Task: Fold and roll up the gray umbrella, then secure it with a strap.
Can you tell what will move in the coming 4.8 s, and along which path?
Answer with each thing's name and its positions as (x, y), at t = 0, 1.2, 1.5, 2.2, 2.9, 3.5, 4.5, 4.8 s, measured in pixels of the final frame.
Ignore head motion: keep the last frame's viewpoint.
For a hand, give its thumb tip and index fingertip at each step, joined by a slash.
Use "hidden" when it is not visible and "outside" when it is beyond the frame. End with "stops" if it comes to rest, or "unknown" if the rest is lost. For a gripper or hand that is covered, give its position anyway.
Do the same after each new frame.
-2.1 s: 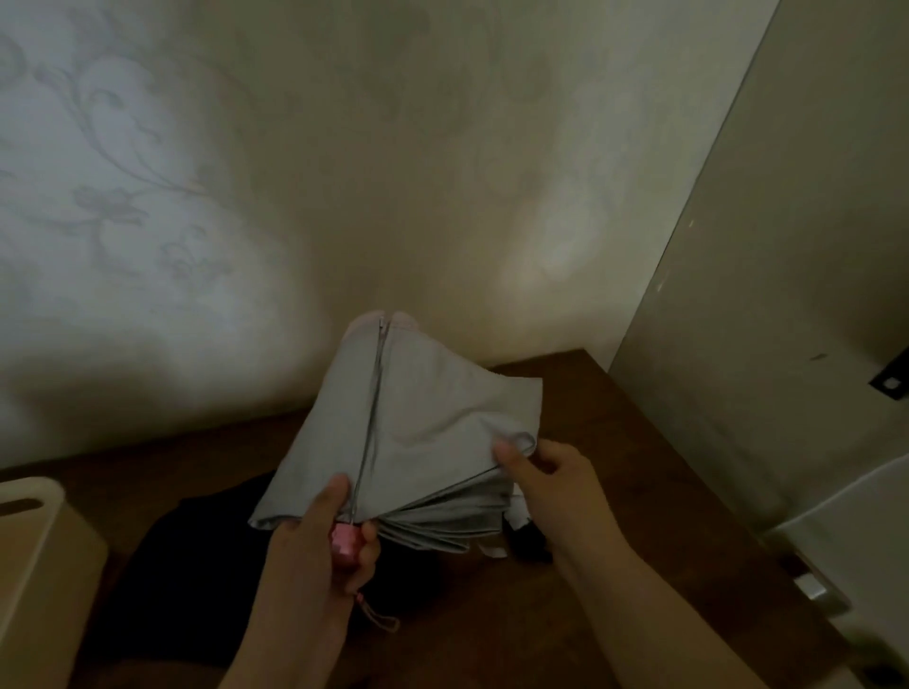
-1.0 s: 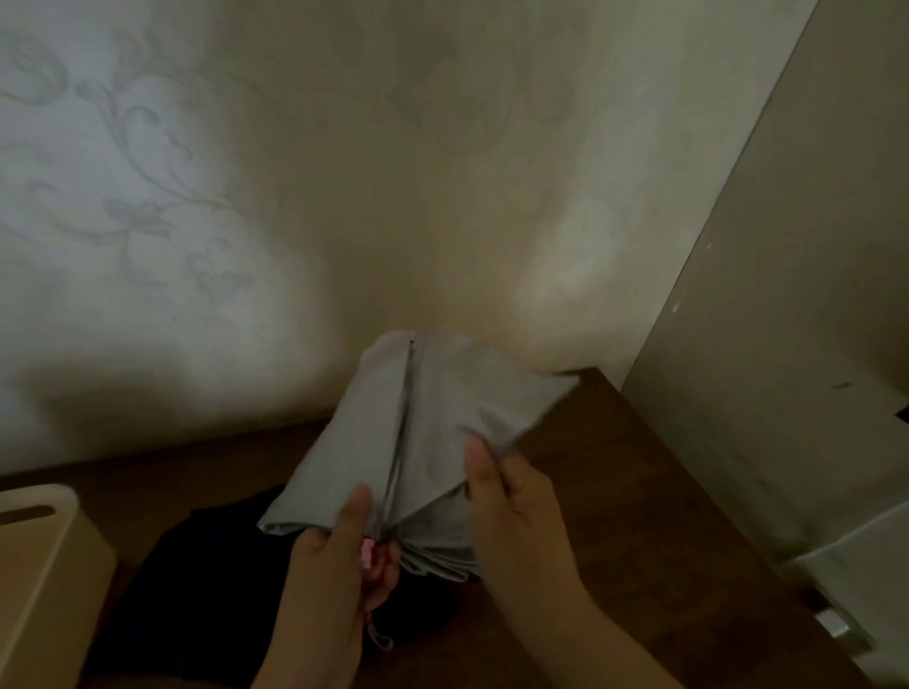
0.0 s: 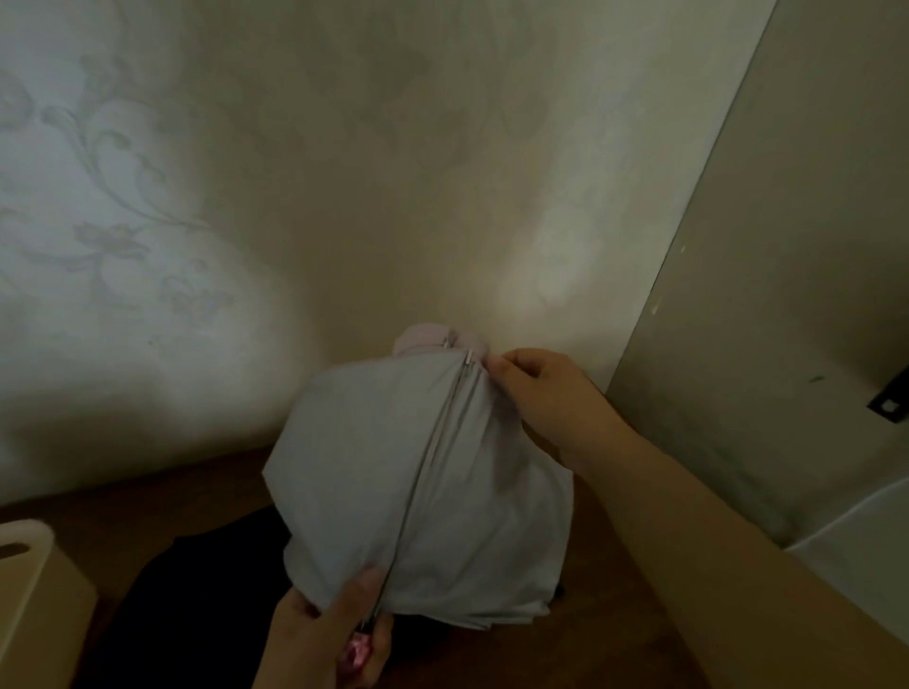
gray folding umbrella: (422, 486) (424, 502) (435, 509) (422, 532) (439, 522) (433, 505) (396, 502) (385, 497)
right hand: (485, 354)/(478, 385) (428, 348)/(431, 341) (395, 384)/(375, 326) (264, 439)/(273, 443) (300, 471)/(265, 430) (490, 401)/(474, 378) (461, 440)/(451, 434) (450, 437)/(440, 431)

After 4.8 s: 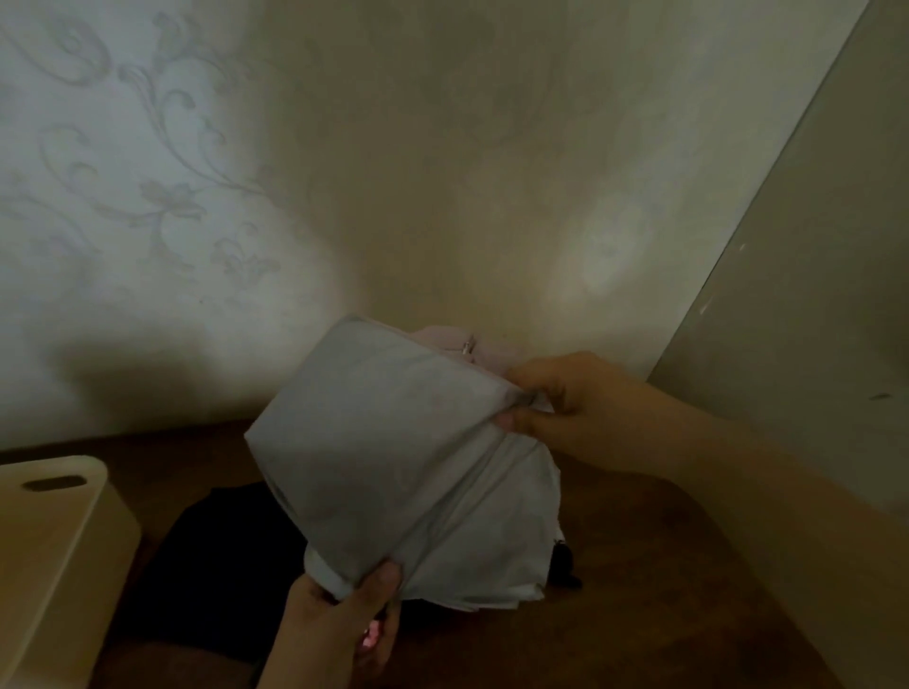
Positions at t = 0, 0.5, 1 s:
gray folding umbrella: (419, 469) (398, 475) (434, 481)
left hand: (398, 577)/(399, 571) (414, 564)/(387, 580) (429, 538)/(406, 589)
right hand: (490, 415)/(479, 409) (489, 495)/(470, 492) (471, 357)/(489, 339)

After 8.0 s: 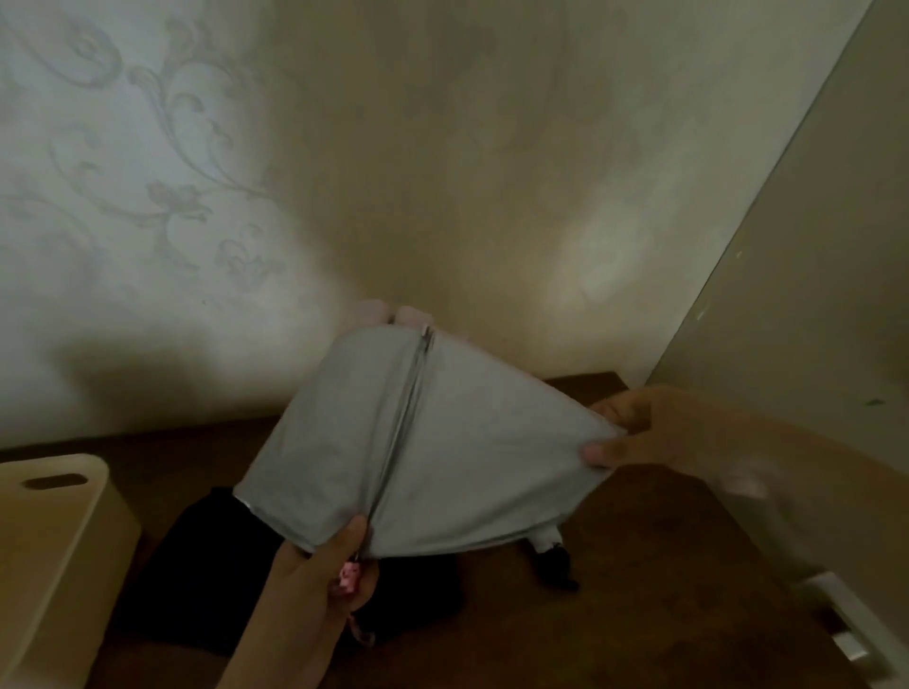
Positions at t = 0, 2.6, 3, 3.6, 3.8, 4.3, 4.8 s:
gray folding umbrella: (412, 448) (447, 466) (432, 444) (470, 472) (496, 433) (486, 441) (489, 444)
left hand: (383, 532)/(372, 482) (454, 542)/(418, 492) (416, 529)/(425, 546) (459, 554)/(375, 514) (468, 608)/(430, 568) (479, 556)/(490, 547) (440, 533)/(430, 508)
right hand: (575, 462)/(565, 446) (500, 308)/(503, 308) (440, 564)/(432, 527) (469, 469)/(484, 459) (493, 442)/(510, 428) (469, 461)/(497, 428) (520, 431)/(541, 397)

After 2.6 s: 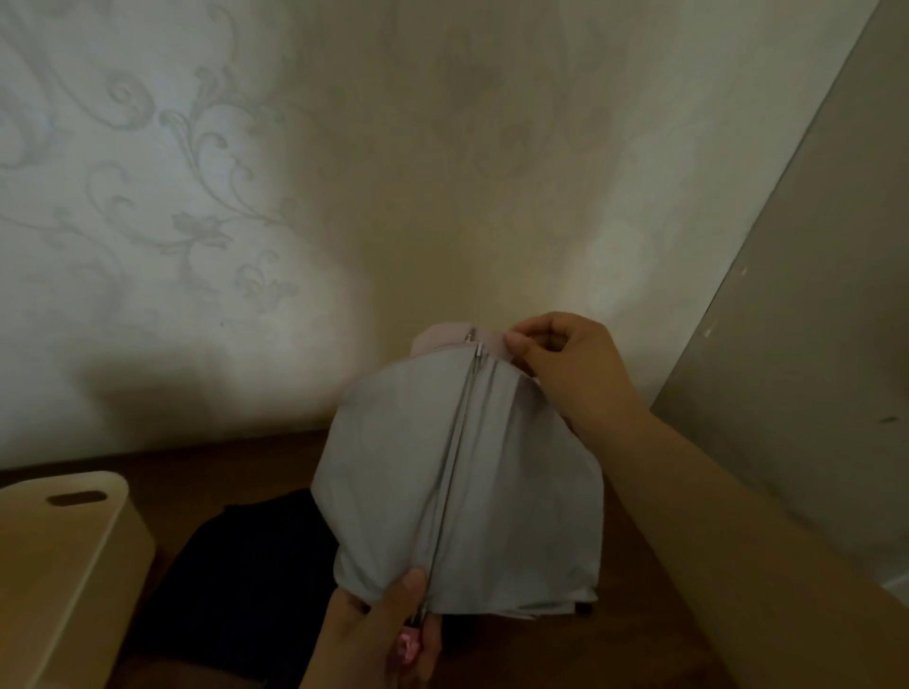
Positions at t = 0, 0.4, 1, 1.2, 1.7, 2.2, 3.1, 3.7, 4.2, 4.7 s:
gray folding umbrella: (454, 483) (439, 462) (478, 490) (503, 451) (493, 459) (495, 461) (478, 500) (496, 503) (472, 531) (488, 527)
left hand: (461, 559)/(426, 509) (424, 546)/(433, 563) (467, 571)/(385, 531) (476, 627)/(439, 586) (486, 572)/(497, 565) (448, 551)/(438, 526) (420, 496)/(420, 485) (401, 508)/(437, 493) (360, 474)/(391, 484) (382, 525)/(398, 524)
right hand: (505, 329)/(508, 328) (448, 582)/(440, 544) (476, 486)/(492, 477) (499, 459)/(516, 445) (475, 478)/(503, 446) (525, 448)/(546, 416) (505, 485)/(521, 445) (539, 479)/(552, 457) (526, 504)/(548, 462) (552, 501)/(553, 467)

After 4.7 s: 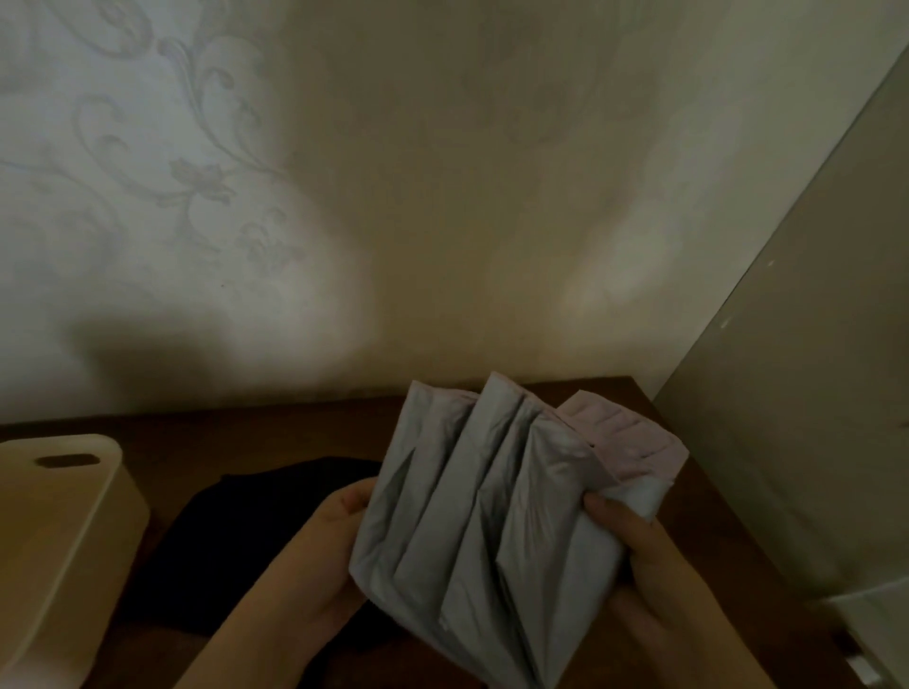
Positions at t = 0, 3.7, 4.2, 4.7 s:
gray folding umbrella: (508, 519) (290, 463) (350, 467) (412, 479)
right hand: (580, 497)/(578, 459) (410, 367)/(420, 358) (477, 386)/(451, 414) (516, 368)/(481, 385)

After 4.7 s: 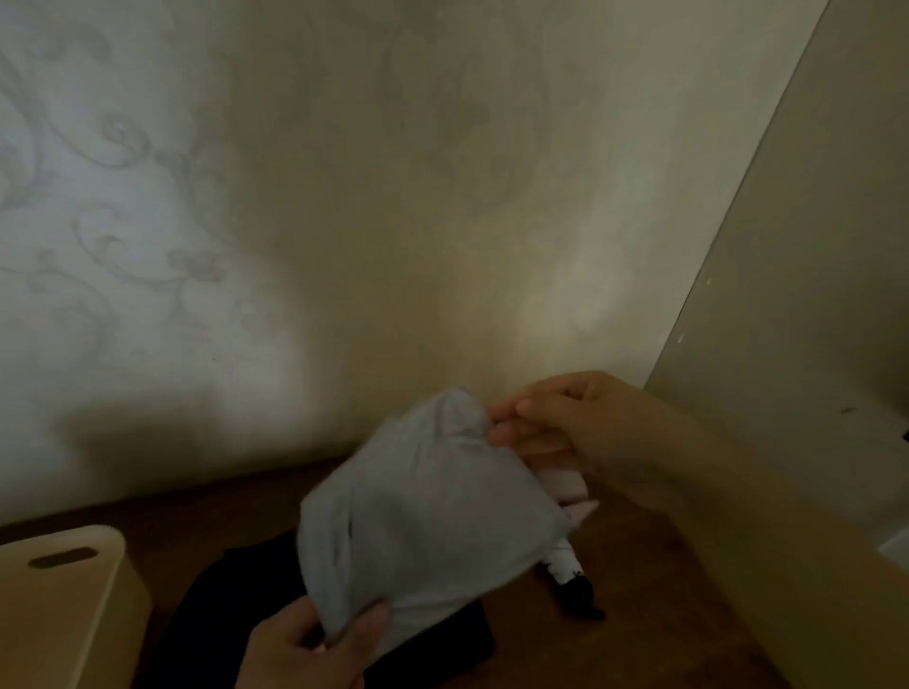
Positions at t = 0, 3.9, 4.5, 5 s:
gray folding umbrella: (433, 519) (426, 483) (463, 489) (470, 499)
right hand: (511, 406)/(484, 425) (453, 465)/(477, 462) (494, 430)/(505, 424) (527, 421)/(538, 428)

